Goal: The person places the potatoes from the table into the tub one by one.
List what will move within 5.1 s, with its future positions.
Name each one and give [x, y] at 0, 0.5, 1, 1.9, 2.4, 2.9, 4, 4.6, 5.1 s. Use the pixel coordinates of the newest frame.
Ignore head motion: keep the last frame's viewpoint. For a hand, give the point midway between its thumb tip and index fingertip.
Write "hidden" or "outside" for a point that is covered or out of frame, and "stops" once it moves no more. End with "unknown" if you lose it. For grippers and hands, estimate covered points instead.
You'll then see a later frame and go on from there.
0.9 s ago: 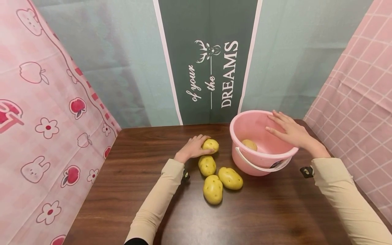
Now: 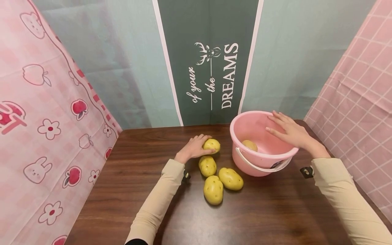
yellow potato: [211, 146] [212, 146] [212, 147] [213, 146] [214, 146] [215, 145] [216, 143] stops
left hand: [217, 145] [218, 146] [218, 146] [219, 145] [221, 145] [222, 144] [223, 142] stops

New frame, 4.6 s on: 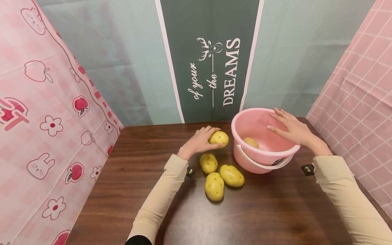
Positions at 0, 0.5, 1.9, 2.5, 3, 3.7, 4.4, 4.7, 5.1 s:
yellow potato: [219, 139] [219, 138] [220, 136] [220, 135] [220, 133] [221, 132] stops
left hand: [226, 138] [226, 137] [226, 134] [226, 133] [227, 132] [228, 131] stops

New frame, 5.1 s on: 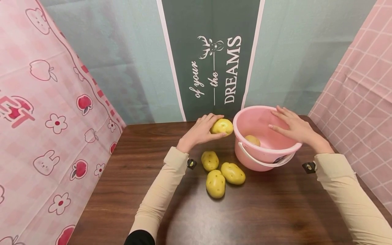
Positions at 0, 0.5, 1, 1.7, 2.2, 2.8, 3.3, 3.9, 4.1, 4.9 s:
yellow potato: [222, 127] [223, 125] [222, 125] [223, 125] [224, 123] [226, 122] [227, 122] [229, 122] [231, 121] [233, 122]
left hand: [229, 126] [230, 125] [230, 124] [230, 123] [231, 123] [233, 122] [235, 121] [238, 120] stops

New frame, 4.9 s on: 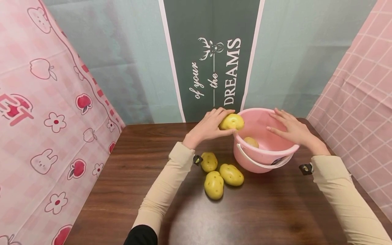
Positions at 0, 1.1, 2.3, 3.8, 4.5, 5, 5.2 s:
yellow potato: [232, 123] [235, 123] [240, 122] [243, 122] [245, 122] stops
left hand: [240, 122] [243, 121] [247, 121] [251, 121] [254, 121] stops

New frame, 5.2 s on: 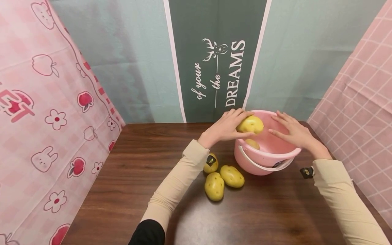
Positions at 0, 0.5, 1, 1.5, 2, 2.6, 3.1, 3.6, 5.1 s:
yellow potato: [251, 125] [253, 126] [255, 127] [255, 129] [256, 130] [257, 131] [264, 149] stops
left hand: [259, 124] [261, 126] [263, 126] [264, 128] [265, 129] [267, 130] [261, 127] [252, 128] [240, 134]

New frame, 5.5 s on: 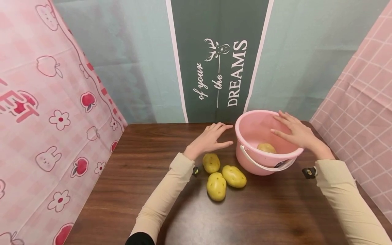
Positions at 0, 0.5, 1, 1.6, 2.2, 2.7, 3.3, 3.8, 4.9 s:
left hand: [237, 136] [234, 137] [233, 139] [232, 141] [230, 144] [228, 149] [226, 152] [226, 154] [223, 160]

